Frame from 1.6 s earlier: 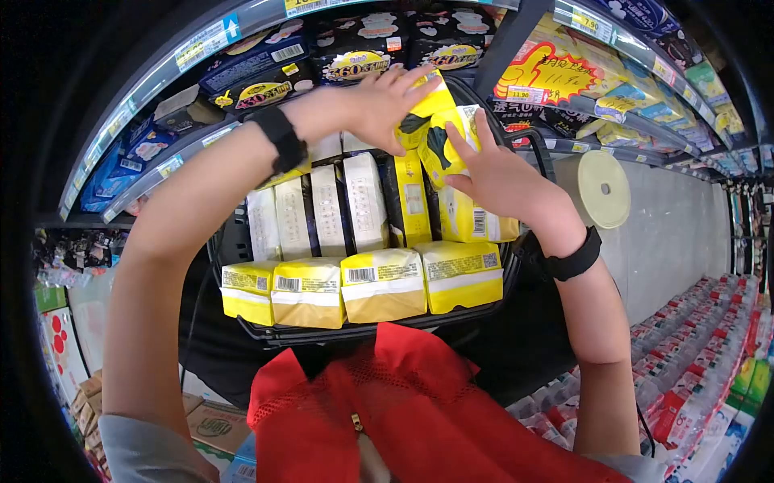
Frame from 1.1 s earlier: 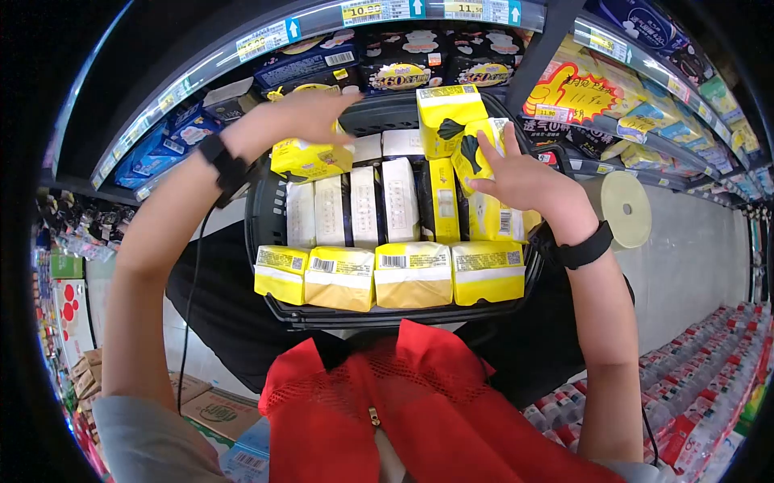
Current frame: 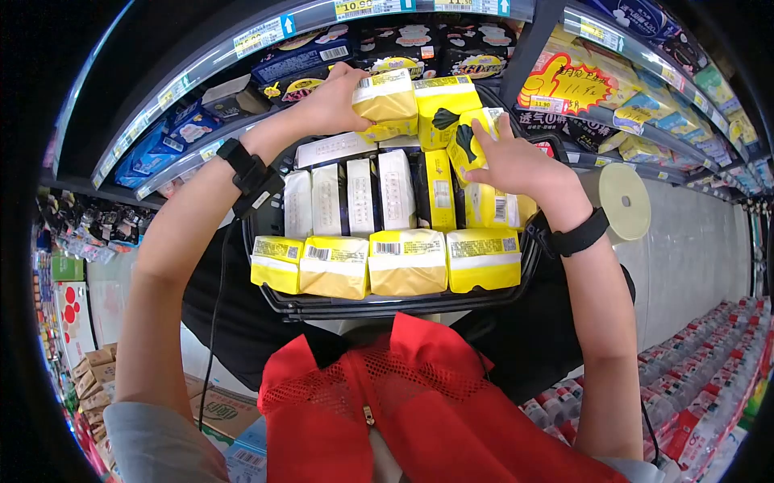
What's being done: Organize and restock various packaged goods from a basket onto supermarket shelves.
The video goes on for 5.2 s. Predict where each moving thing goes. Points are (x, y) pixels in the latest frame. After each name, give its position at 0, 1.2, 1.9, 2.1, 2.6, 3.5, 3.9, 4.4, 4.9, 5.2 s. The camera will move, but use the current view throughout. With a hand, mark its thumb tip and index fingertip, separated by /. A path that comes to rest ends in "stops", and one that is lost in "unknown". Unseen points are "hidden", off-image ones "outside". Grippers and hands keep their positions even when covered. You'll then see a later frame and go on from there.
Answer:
yellow sanitary pad pack with black dress print: hidden hidden outside outside outside (296, 1) (298, 91) (344, 125) stops
left hand: (368, 120)/(364, 74) (380, 139)/(369, 72) (285, 114)/(277, 77) (270, 106)/(268, 82) (276, 100)/(275, 81) (268, 97)/(234, 42) (270, 131)/(258, 82) (322, 151)/(314, 111) (328, 153)/(317, 110) (326, 153)/(313, 105)
right hand: (470, 172)/(480, 121) (473, 163)/(482, 115) outside unknown

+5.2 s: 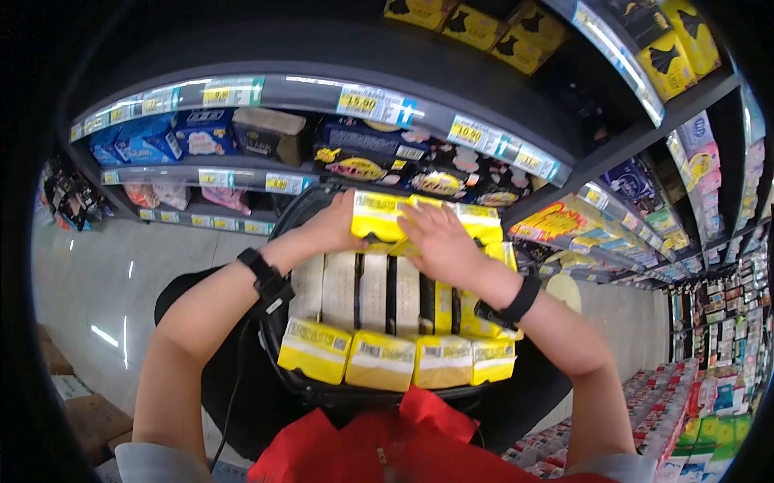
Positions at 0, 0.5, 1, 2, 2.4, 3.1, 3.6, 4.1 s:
yellow sanitary pad pack with black dress print: (538, 27) (538, 27) (538, 27) (551, 42) (552, 45) (517, 77) (439, 158) (334, 226)
left hand: (362, 242)/(359, 188) (382, 235)/(405, 183) (531, 40)/(525, 16) (564, 40)/(550, 16) (560, 42)/(545, 19) unknown
right hand: (417, 252)/(403, 216) (481, 264)/(484, 227) (495, 266)/(501, 235) (512, 263)/(522, 236) (516, 264)/(525, 236) unknown

